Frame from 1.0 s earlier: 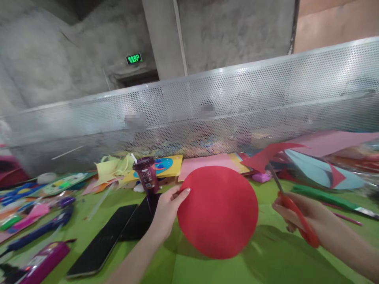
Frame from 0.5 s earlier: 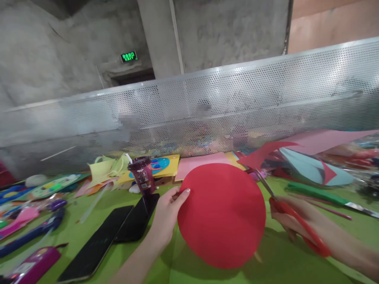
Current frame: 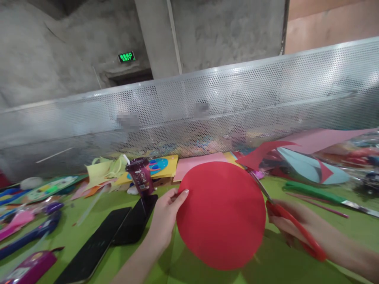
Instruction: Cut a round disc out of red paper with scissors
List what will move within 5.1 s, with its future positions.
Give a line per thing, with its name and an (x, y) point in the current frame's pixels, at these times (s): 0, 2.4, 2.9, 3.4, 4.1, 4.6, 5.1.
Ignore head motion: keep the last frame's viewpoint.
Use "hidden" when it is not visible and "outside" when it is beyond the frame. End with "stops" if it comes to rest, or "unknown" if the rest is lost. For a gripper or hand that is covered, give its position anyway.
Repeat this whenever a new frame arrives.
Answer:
red paper disc: (221, 215) (221, 219) (221, 221) (221, 221) (221, 221) (220, 224) (221, 226)

